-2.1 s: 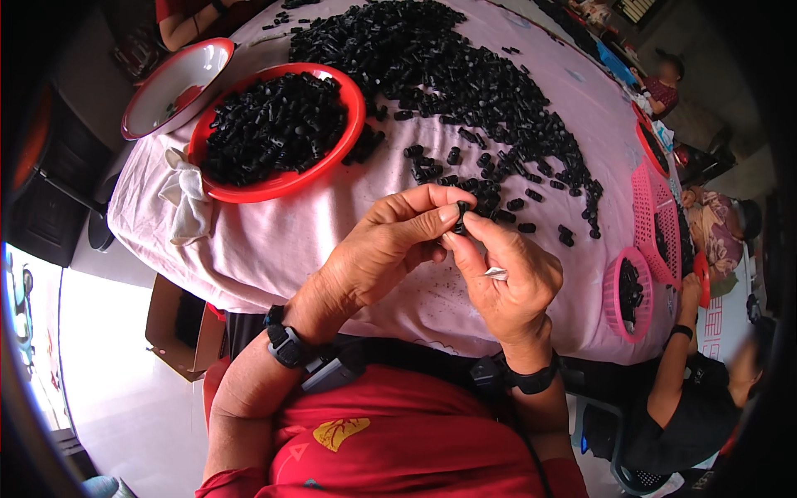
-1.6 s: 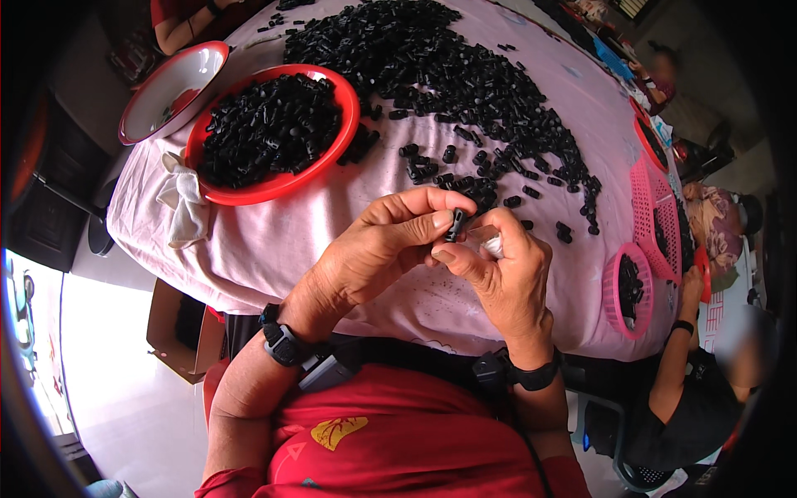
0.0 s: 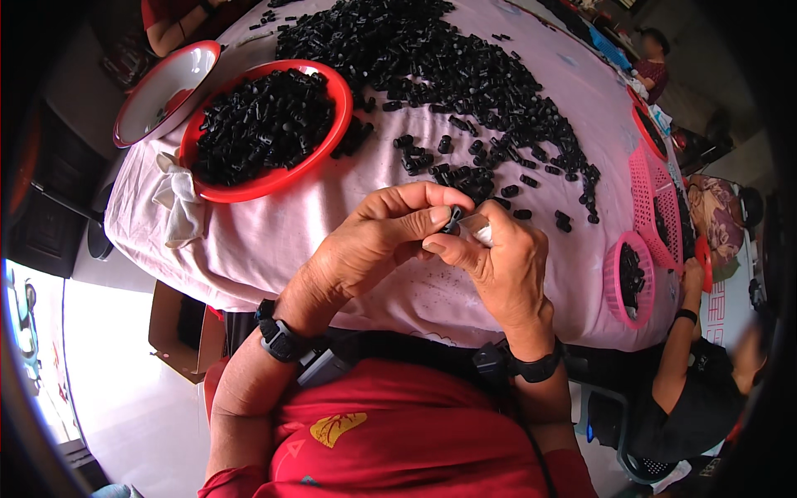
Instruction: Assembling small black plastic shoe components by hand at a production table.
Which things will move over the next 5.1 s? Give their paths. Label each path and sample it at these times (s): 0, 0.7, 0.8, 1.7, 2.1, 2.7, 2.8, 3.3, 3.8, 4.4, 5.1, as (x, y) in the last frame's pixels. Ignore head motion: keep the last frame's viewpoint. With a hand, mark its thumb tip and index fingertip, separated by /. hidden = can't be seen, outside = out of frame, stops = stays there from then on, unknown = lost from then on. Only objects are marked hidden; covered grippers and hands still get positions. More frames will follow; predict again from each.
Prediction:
small black plastic piece: (452, 220) (447, 223) (447, 223) (452, 220) (455, 222) (453, 222) (452, 223) (451, 219) (442, 214) (451, 201) (452, 216)
small blade with white-wrapped handle: (479, 230) (502, 233) (505, 236) (484, 232) (482, 231) (478, 233) (477, 233) (473, 234) (495, 237) (499, 234) (482, 229)
right hand: (426, 244)/(475, 235) (460, 218)/(462, 204) (462, 219)/(461, 206) (428, 245)/(476, 231) (427, 247)/(476, 236) unknown

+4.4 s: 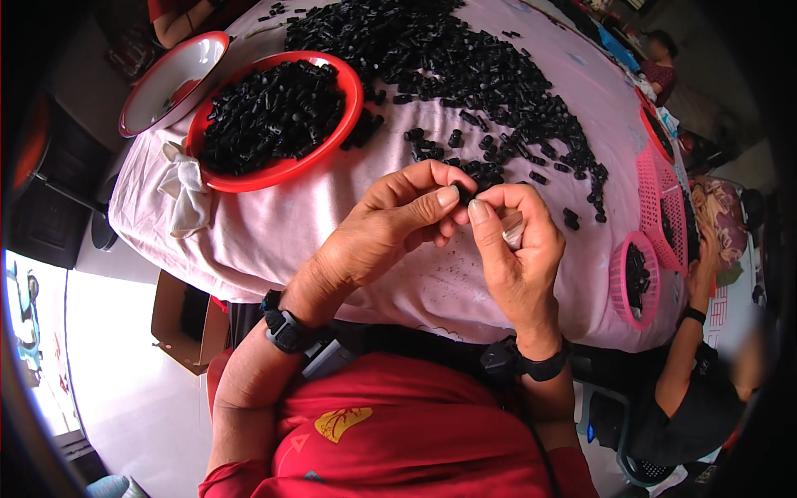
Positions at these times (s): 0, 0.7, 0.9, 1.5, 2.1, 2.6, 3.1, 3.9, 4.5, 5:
small black plastic piece: (463, 194) (464, 210) (466, 212) (464, 212) (465, 216) (465, 215) (462, 213) (465, 194) (469, 217) (468, 217)
small blade with white-wrapped handle: (511, 229) (493, 224) (495, 224) (491, 225) (491, 227) (491, 226) (484, 225) (511, 231) (499, 226) (493, 227)
left hand: (451, 189)/(470, 187) (455, 199)/(480, 192) (458, 199)/(482, 194) (456, 202)/(481, 195) (458, 204)/(482, 197) (458, 203)/(482, 198) (456, 203)/(478, 196) (454, 193)/(471, 188) (458, 212)/(480, 207) (461, 211)/(481, 210)
right hand: (476, 210)/(486, 201) (441, 235)/(487, 218) (441, 237)/(489, 221) (438, 239)/(492, 225) (438, 240)/(488, 228) (438, 241)/(489, 221) (435, 239)/(483, 229) (470, 213)/(481, 204) (443, 242)/(495, 224) (439, 242)/(497, 233)

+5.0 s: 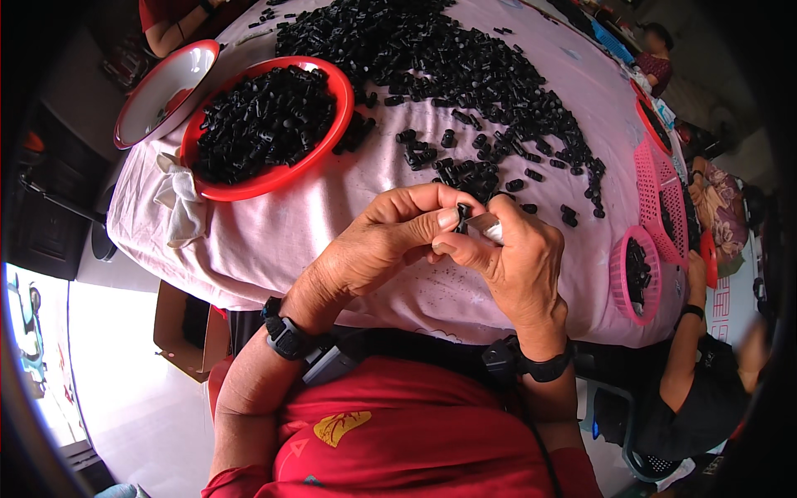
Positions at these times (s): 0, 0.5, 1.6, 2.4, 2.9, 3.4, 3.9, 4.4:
small black plastic piece: (462, 218) (465, 218) (466, 218) (463, 217) (463, 226) (469, 203) (456, 210) (464, 226)
small blade with white-wrapped handle: (488, 228) (489, 228) (490, 228) (483, 229) (522, 231) (531, 230) (505, 243) (492, 234)
left hand: (454, 212)/(475, 210) (453, 214)/(477, 210) (455, 214)/(478, 208) (452, 215)/(473, 208) (452, 215)/(467, 204) (443, 200)/(466, 187) (445, 199)/(470, 198) (457, 218)/(478, 217)
right hand: (433, 245)/(493, 234) (434, 245)/(492, 233) (437, 246)/(489, 235) (435, 243)/(481, 233) (479, 208)/(478, 210) (491, 204)/(491, 204) (443, 244)/(482, 234) (434, 256)/(493, 234)

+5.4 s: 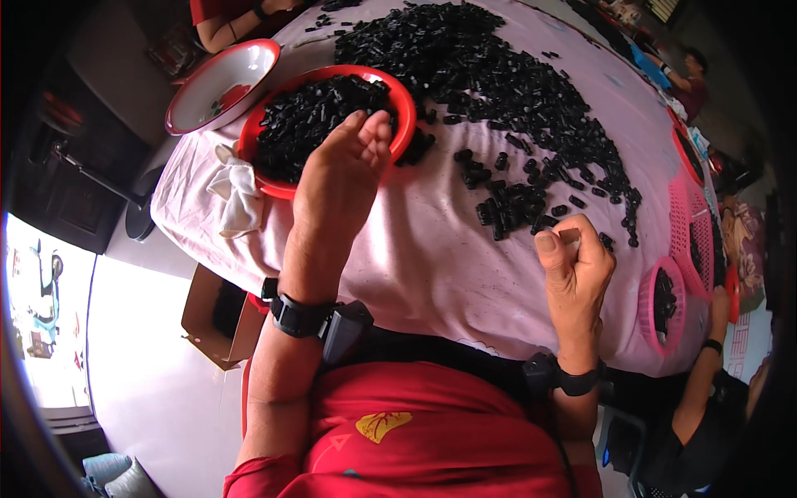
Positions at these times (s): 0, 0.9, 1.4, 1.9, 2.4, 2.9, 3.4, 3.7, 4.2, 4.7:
small black plastic piece: hidden (473, 197) (508, 229) (517, 227) (523, 230) (520, 248) (513, 237) (515, 243) stops
small blade with white-wrapped handle: (568, 237) (539, 234) (546, 251) (560, 273) (571, 264) (571, 249) (546, 253) (539, 251) stops
left hand: (353, 118)/(365, 110) (471, 214)/(473, 195) (502, 223)/(509, 211) (507, 224)/(524, 210) (507, 218)/(523, 216) (507, 232)/(521, 235) (500, 229)/(518, 227) (502, 234)/(519, 231) (503, 235)/(519, 233) (509, 237)/(522, 237)
right hand: (533, 232)/(556, 243) (520, 227)/(531, 227) (520, 240)/(526, 224) (516, 252)/(533, 233) (534, 238)/(538, 226) (538, 227)/(535, 228) (497, 262)/(535, 250) (486, 269)/(531, 248) (485, 267)/(535, 255) (485, 266)/(535, 255)

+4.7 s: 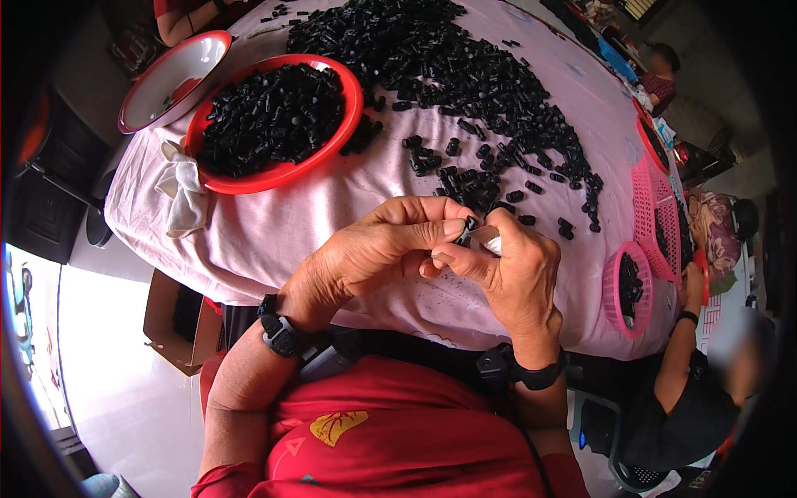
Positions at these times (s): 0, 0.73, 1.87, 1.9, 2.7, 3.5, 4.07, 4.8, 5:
small black plastic piece: (466, 232) (458, 226) (465, 228) (465, 228) (464, 230) (463, 229) (461, 229) (458, 221) (464, 209)
small blade with white-wrapped handle: (489, 240) (507, 251) (493, 238) (493, 239) (489, 240) (487, 239) (497, 243) (510, 248) (519, 244)
left hand: (458, 223)/(473, 222) (447, 212)/(470, 210) (459, 220)/(479, 218) (459, 220)/(479, 218) (458, 221)/(479, 218) (456, 222)/(476, 221) (455, 220)/(473, 215) (445, 203)/(463, 202) (447, 203)/(466, 197)
right hand: (433, 255)/(489, 241) (465, 239)/(474, 216) (436, 256)/(489, 238) stops

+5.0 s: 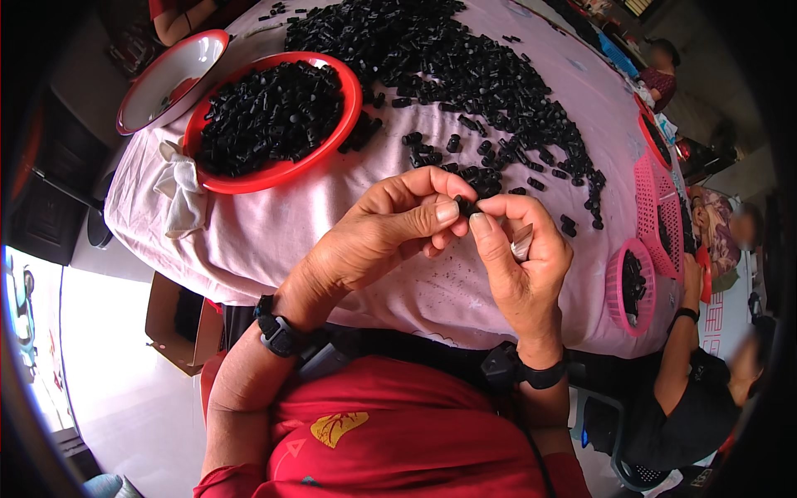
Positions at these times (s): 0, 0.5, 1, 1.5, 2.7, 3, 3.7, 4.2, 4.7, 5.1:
small black plastic piece: (466, 207) (458, 218) (461, 227) stops
small blade with white-wrapped handle: (522, 243) (504, 242) (493, 236) stops
left hand: (448, 201)/(468, 195) (451, 200)/(470, 203) (458, 213)/(476, 219) stops
right hand: (477, 224)/(485, 210) (450, 244)/(490, 235) (435, 256)/(491, 239) (435, 251)/(491, 237) (433, 250)/(490, 240) (434, 253)/(489, 241) stops

